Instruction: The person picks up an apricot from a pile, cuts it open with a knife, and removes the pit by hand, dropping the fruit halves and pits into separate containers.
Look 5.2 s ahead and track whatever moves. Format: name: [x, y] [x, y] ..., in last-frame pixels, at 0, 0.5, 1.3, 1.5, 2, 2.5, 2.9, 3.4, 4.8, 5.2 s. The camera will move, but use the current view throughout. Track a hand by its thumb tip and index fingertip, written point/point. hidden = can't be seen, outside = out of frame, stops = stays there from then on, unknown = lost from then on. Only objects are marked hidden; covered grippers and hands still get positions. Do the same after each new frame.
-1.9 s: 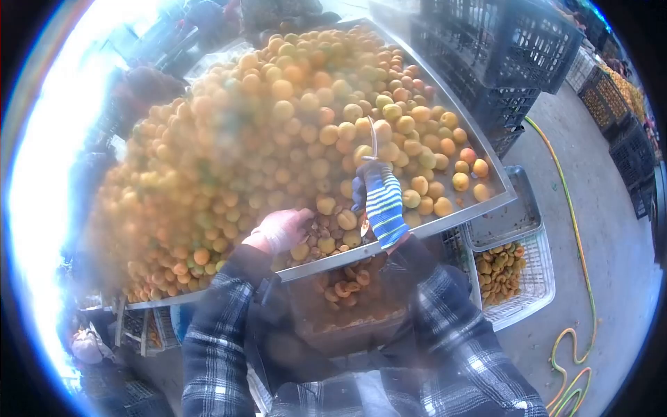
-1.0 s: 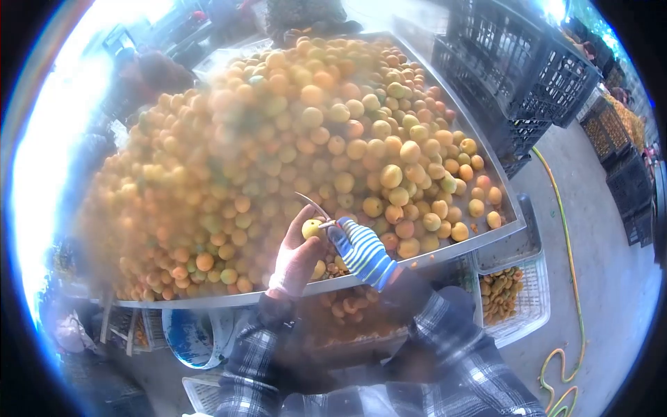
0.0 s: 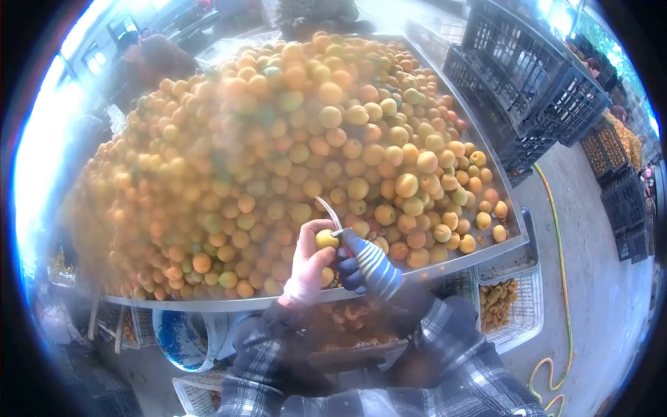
curved knife with red handle: [340, 229] [332, 237] [337, 240] [336, 240] [336, 242] [336, 242] [334, 242] [338, 240] [346, 232] [341, 232]
yellow apricot: [326, 241] [311, 230] [318, 225] [316, 227] [319, 229] [319, 230] [314, 232] [317, 229] [342, 239] [312, 231]
left hand: [334, 255]/[332, 228] [305, 237]/[313, 213] [306, 222]/[327, 216] [320, 229]/[316, 212] [306, 220]/[329, 219] [301, 221]/[328, 218] [323, 228]/[316, 214] [327, 233]/[312, 205] [325, 230]/[340, 236] [297, 227]/[311, 217]
right hand: [349, 229]/[339, 249] [332, 247]/[332, 250] [335, 246]/[349, 246] [335, 248]/[349, 249] [338, 252]/[349, 248] [333, 251]/[348, 249] [331, 254]/[337, 254] [331, 251]/[329, 257] [329, 245]/[346, 236] [330, 242]/[333, 226]

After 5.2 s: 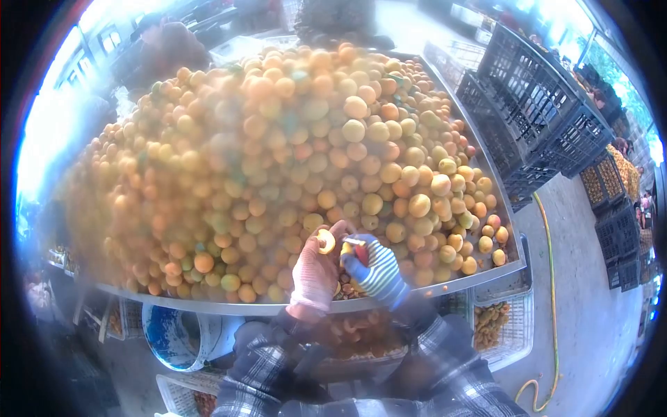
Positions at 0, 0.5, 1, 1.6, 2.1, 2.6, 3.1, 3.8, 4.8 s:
curved knife with red handle: [356, 245] [339, 263] [370, 238] [424, 228] [428, 220] [412, 210] [358, 254] [359, 241] [368, 241]
yellow apricot: [326, 242] [331, 243] [339, 247] [373, 268] [373, 272] [365, 262] [365, 279] [527, 291] hidden
left hand: [312, 236]/[326, 227] [317, 238]/[341, 232] [327, 242]/[342, 240] [367, 253]/[376, 262] [363, 250]/[372, 260] [343, 234]/[375, 261] [358, 248]/[370, 263] [519, 286]/[528, 294] [210, 263]/[192, 252]
right hand: [344, 255]/[348, 238] [341, 269]/[340, 248] [355, 245]/[359, 243] [399, 222]/[394, 232] [419, 210]/[409, 237] [386, 213]/[382, 223] [359, 265]/[369, 255] [363, 254]/[363, 249] [368, 249]/[378, 242]

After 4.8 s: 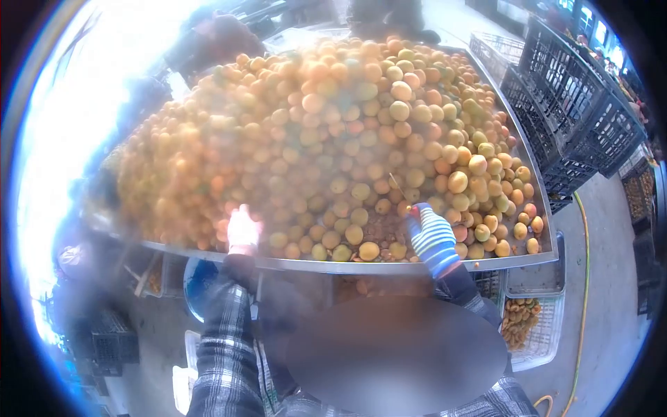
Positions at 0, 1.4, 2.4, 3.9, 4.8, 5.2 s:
curved knife with red handle: [407, 207] [378, 251] [333, 249] [314, 225] [332, 222] [350, 221]
orange apricot: hidden [361, 267] [317, 264] [299, 239] [319, 236] [335, 236]
sprig of green leaves: hidden [352, 254] [298, 258] hidden hidden hidden
left hand: [261, 222]/[245, 212] [348, 269]/[347, 247] [299, 257]/[302, 254] [195, 264]/[177, 260] [191, 267]/[182, 256] [319, 238]/[342, 225]
right hand: [406, 214]/[416, 210] [358, 276]/[364, 261] [310, 275]/[326, 249] [302, 243]/[306, 235] [332, 234]/[326, 243] [350, 229]/[342, 236]

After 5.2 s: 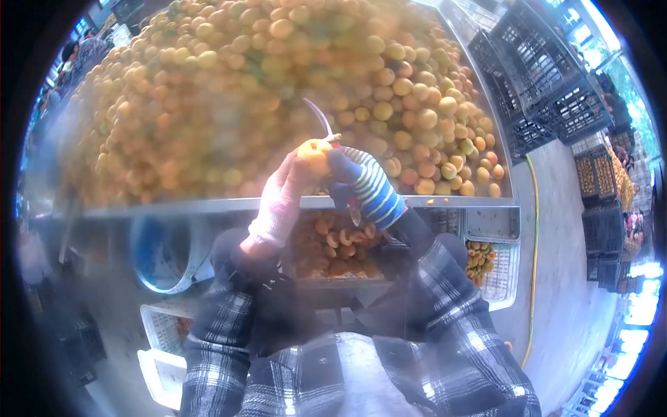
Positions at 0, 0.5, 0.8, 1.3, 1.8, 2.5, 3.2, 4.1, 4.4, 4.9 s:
curved knife with red handle: [332, 139] [355, 136] [355, 137] [352, 141] [351, 140] [350, 154] [350, 156] [370, 132] [387, 117] [403, 125]
orange apricot: [314, 157] [325, 140] [336, 140] [337, 136] [331, 128] [339, 133] [338, 138] [355, 147] [334, 137] [363, 144]
left hand: [298, 158]/[317, 148] [316, 133]/[328, 127] [330, 134]/[340, 128] [346, 138]/[342, 127] [317, 122]/[335, 117] [339, 126]/[347, 125] [352, 138]/[331, 119] [362, 149]/[355, 124] [352, 138]/[354, 120] [352, 136]/[359, 125]
right hand: [336, 146]/[320, 159] [357, 141]/[347, 150] [351, 143]/[344, 151] [348, 145]/[339, 156] [356, 138]/[344, 163] [346, 156]/[356, 163] [347, 163]/[350, 166] [357, 145]/[359, 139] [397, 124]/[373, 137] [389, 125]/[384, 130]

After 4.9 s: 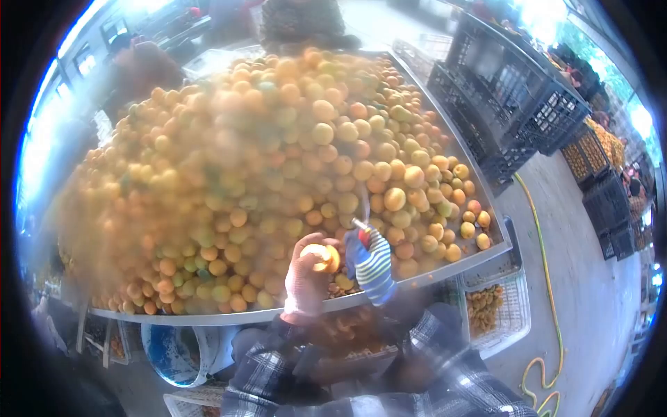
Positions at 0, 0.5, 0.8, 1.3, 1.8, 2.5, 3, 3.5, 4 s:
curved knife with red handle: [364, 227] [401, 218] [400, 216] [344, 236] [368, 219] [376, 211] [361, 221] [330, 245] [331, 250]
orange apricot: [326, 259] [355, 272] [354, 287] [352, 311] [351, 332] hidden hidden hidden hidden
small yellow apricot: hidden hidden hidden hidden hidden hidden hidden [281, 259] [314, 256]
left hand: [313, 256]/[320, 237] [342, 249]/[360, 256] [338, 247]/[353, 254] [322, 236]/[340, 246] [336, 315]/[353, 318] [316, 331]/[325, 323] [242, 258]/[222, 247] [274, 260]/[282, 253] [303, 252]/[317, 245]
right hand: [348, 233]/[347, 236] [382, 216]/[375, 221] [389, 211]/[380, 230] [334, 250]/[345, 238] [363, 227]/[371, 223] [371, 219]/[372, 210] [354, 228]/[362, 229] [333, 256]/[325, 260] [329, 259]/[331, 261]

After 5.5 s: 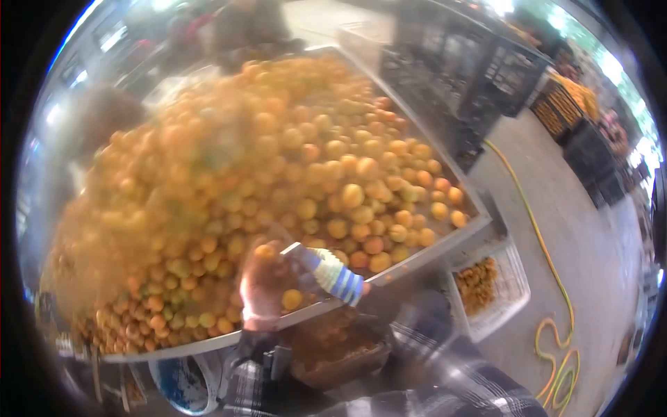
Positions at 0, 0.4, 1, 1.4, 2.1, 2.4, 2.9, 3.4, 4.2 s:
curved knife with red handle: [292, 247] [292, 268] [296, 269] [290, 273] [292, 272] [288, 272] [293, 250] [309, 241] [342, 220]
small yellow apricot: [266, 252] [265, 261] [276, 262] [266, 264] [271, 264] [272, 265] [285, 270] [265, 271] [308, 288]
left hand: [255, 256]/[266, 240] [252, 261]/[261, 243] [268, 262]/[281, 245] [265, 263]/[263, 243] [267, 262]/[264, 249] [273, 262]/[264, 247] [287, 270]/[279, 254] [257, 269]/[262, 242] [275, 265]/[311, 273]
right hand: [299, 247]/[288, 263] [290, 275]/[297, 276] [294, 277]/[305, 273] [288, 284]/[302, 277] [294, 282]/[303, 278] [287, 284]/[288, 291] [287, 276]/[296, 252] [299, 255]/[304, 252] [325, 218]/[321, 244]

